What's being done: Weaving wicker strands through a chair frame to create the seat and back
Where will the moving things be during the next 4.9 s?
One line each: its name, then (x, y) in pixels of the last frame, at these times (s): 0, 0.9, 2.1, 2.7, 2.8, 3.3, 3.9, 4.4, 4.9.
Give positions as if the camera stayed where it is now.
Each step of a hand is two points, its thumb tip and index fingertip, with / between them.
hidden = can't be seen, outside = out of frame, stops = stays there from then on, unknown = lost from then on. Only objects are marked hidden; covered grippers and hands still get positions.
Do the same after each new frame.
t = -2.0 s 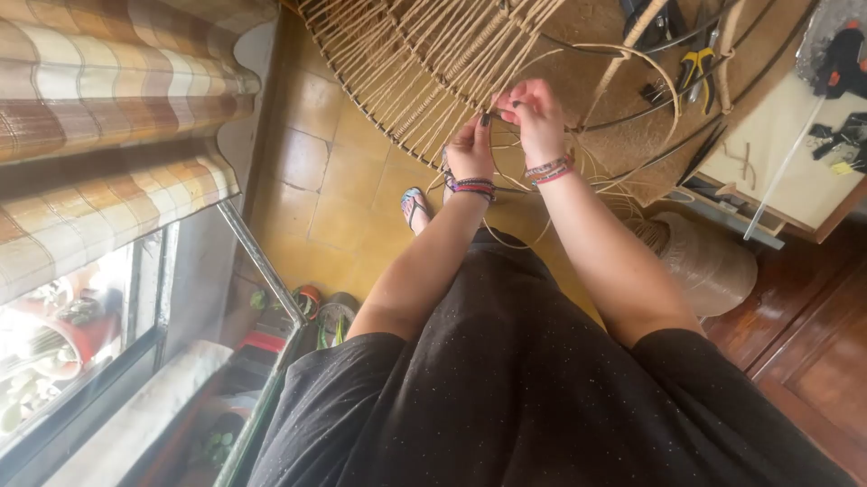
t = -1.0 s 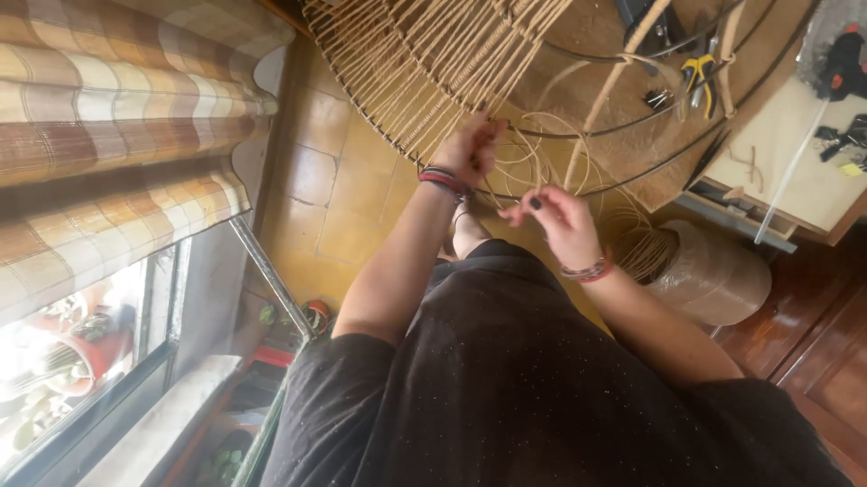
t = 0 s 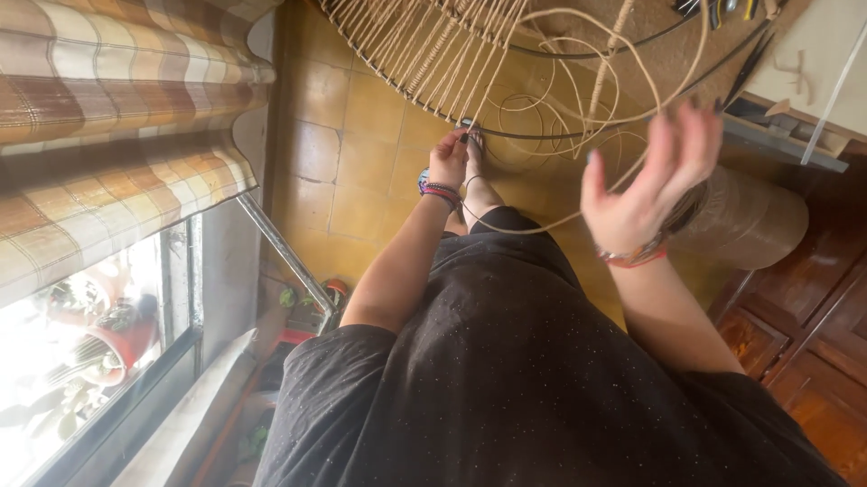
long tan wicker strand: (596, 200) (583, 54) (572, 52) (554, 127) (562, 122) (566, 122) (580, 103) (551, 92) (555, 92)
left hand: (464, 138)/(471, 130) (463, 106)/(469, 103) (468, 124)/(472, 134) (531, 66)/(518, 85) (534, 70)/(530, 87) (491, 167)/(498, 183) (512, 30)/(530, 35) (482, 121)/(489, 124) (479, 123)/(479, 123)
right hand: (591, 147)/(654, 112) (497, 85)/(492, 87) (481, 127)/(484, 131) (517, 29)/(509, 32) (520, 37)/(510, 40) outside/(521, 7) (540, 173)/(533, 148) (490, 153)/(488, 130) (567, 146)/(557, 135)

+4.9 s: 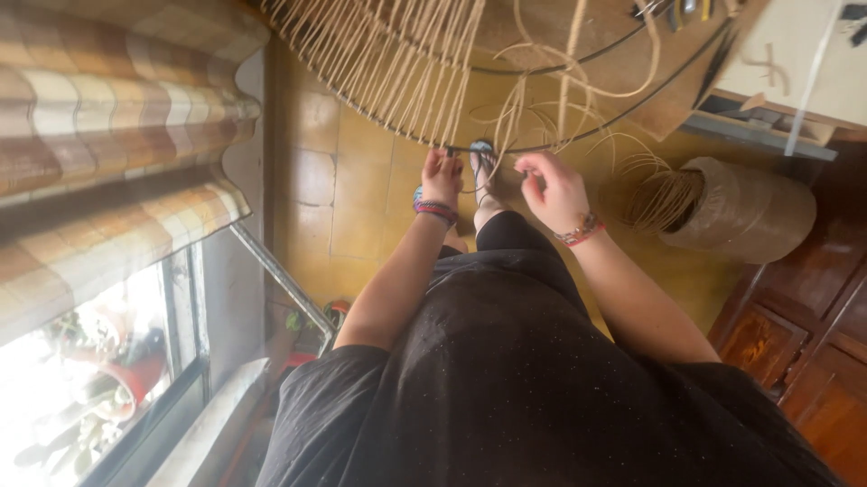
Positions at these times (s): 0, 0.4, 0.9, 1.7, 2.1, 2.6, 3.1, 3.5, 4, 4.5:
long tan wicker strand: (518, 122) (547, 89) (548, 88) (503, 122) (496, 123) (506, 135) (532, 126) (557, 118) (556, 152) (556, 254)
black binder clip: (643, 11) (643, 11) (729, 31) (481, 60) (456, 70) (466, 77) stops
left hand: (452, 153)/(451, 154) (452, 157)/(450, 163) (452, 156)/(453, 158) (435, 157)/(438, 165) (436, 159)/(438, 165) (438, 156)/(442, 162) (508, 207)/(508, 173) (516, 216)/(518, 215) (609, 47)/(621, 52) (529, 208)/(550, 170)
right hand: (530, 174)/(518, 165) (664, 49)/(669, 29) (744, 41)/(742, 34) (489, 55)/(488, 53) (466, 57)/(473, 44) (472, 67)/(474, 52) (582, 150)/(591, 148) (611, 139)/(606, 137) (595, 160)/(577, 153) (599, 217)/(584, 215)

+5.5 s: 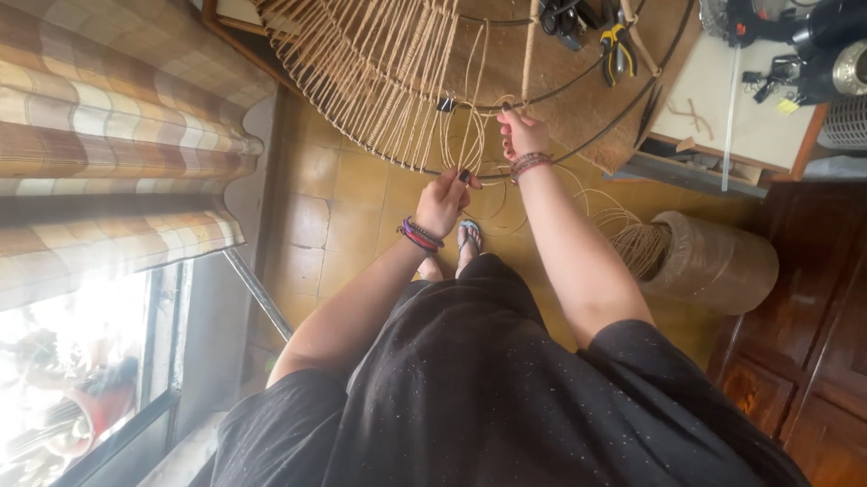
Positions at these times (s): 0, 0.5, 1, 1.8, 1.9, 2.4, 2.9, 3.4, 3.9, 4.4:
long tan wicker strand: (477, 135) (479, 177) (502, 145) (494, 187) (494, 186) (521, 221) (509, 259) (524, 234) (503, 180) (506, 163)
left hand: (462, 176)/(478, 184) (464, 174)/(474, 195) (462, 239)/(467, 214) (469, 233)/(488, 214) (475, 214)/(495, 193) (484, 240)/(491, 252) (457, 264)/(454, 264) (474, 228)/(489, 227) (474, 201)/(465, 182) (511, 182)/(509, 187)
right hand: (504, 108)/(502, 119) (490, 224)/(482, 230) (508, 195)/(497, 197) (505, 226)/(497, 233) (485, 256)/(480, 254) (510, 226)/(497, 225) (557, 196)/(529, 187) (571, 195)/(546, 186) (562, 224)/(546, 220) (527, 157)/(514, 151)

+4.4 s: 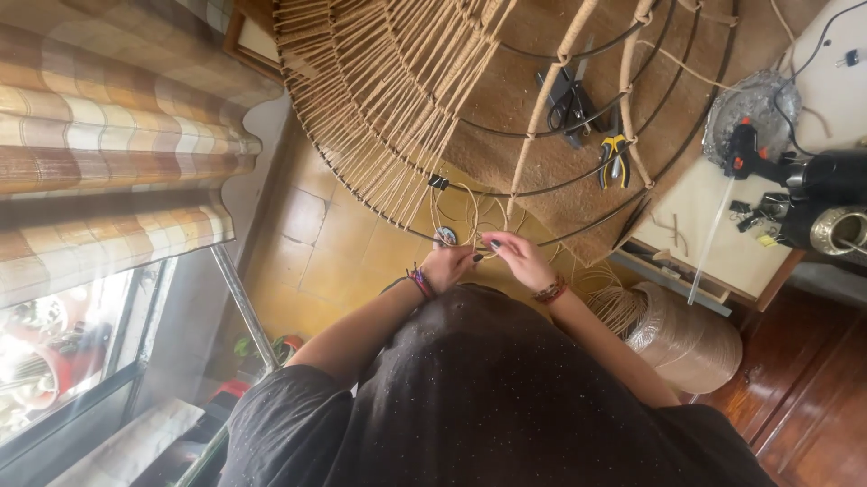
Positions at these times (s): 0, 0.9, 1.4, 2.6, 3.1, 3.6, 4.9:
long tan wicker strand: (477, 241) (475, 296) (470, 308) (427, 297) (440, 276) (423, 302) (429, 268)
left hand: (479, 257)/(478, 259) (455, 261)/(465, 258) (458, 313)/(454, 321) (388, 281)/(395, 274) (412, 250)/(427, 250) (384, 274)/(398, 261) (364, 248)/(360, 245)
right hand: (494, 245)/(484, 235) (529, 288)/(517, 287) (481, 304)/(465, 286) (474, 293)/(462, 287) (433, 285)/(422, 287) (446, 290)/(444, 284) (478, 288)/(469, 299)

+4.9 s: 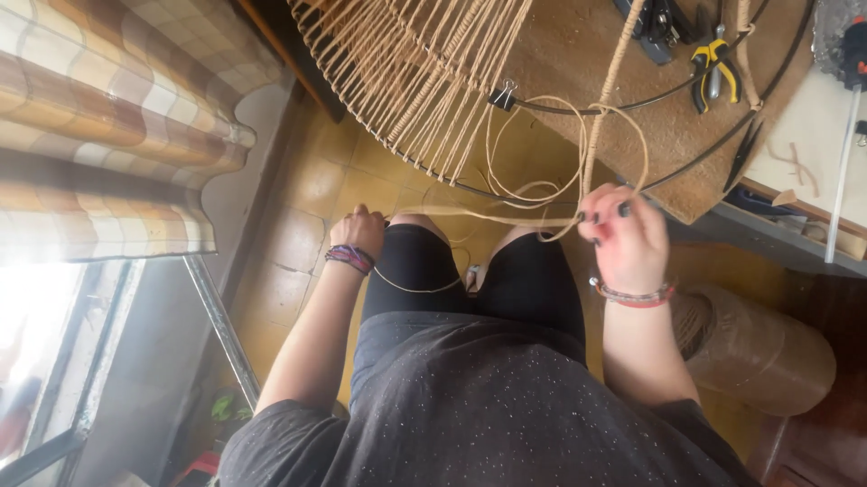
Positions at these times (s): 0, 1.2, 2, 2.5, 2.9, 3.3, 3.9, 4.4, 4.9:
long tan wicker strand: (501, 218) (499, 235) (535, 212) (509, 219) (505, 216) (523, 197) (504, 260) (505, 244) (500, 243)
left hand: (395, 221)/(389, 220) (476, 221)/(498, 206) (490, 232)/(506, 233) (484, 241)/(508, 236) (479, 241)/(503, 240) (479, 246)/(503, 236) (460, 260)/(477, 263) (462, 245)/(467, 251) (432, 227)/(431, 227)
right hand: (611, 205)/(594, 228) (541, 258)/(514, 240) (551, 253)/(543, 245) (495, 271)/(490, 269) (499, 273)/(490, 272) (501, 280)/(488, 278) (530, 267)/(508, 228) (552, 244)/(534, 223) (571, 236)/(548, 217)

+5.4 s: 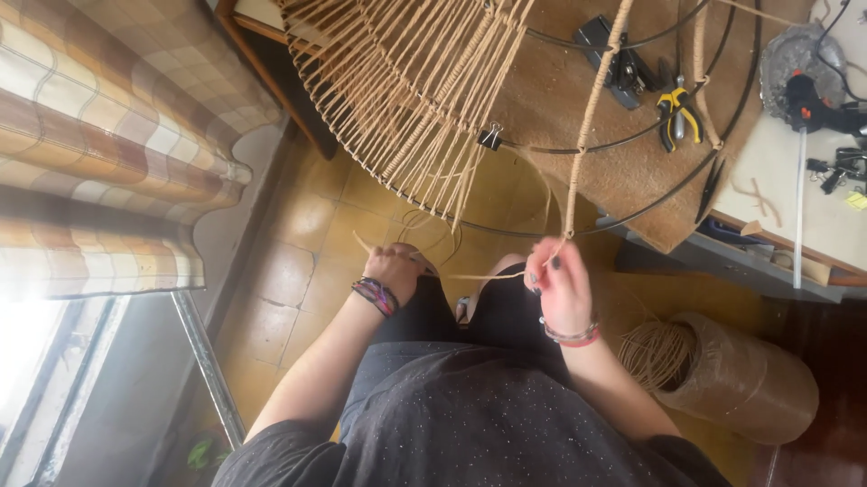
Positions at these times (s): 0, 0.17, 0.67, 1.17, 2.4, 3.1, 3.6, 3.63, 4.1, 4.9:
long tan wicker strand: (488, 276) (481, 245) (536, 232) (492, 233) (496, 241) (498, 290) (496, 258) (482, 257) stops
left hand: (422, 268)/(424, 271) (436, 207)/(441, 206) (550, 185)/(555, 182) (485, 253)/(531, 236) (488, 268)/(517, 254) (442, 279)/(452, 274) (452, 266)/(459, 266) (462, 260)/(479, 255) (478, 262)/(502, 246) (453, 285)/(484, 252)
right hand: (546, 263)/(529, 242) (490, 293)/(473, 289) (530, 269)/(511, 255) (486, 307)/(481, 304) (491, 311)/(484, 316) (543, 269)/(538, 255) (520, 289)/(512, 288) (504, 298)/(494, 296) (490, 296)/(486, 296) (491, 266)/(485, 265)

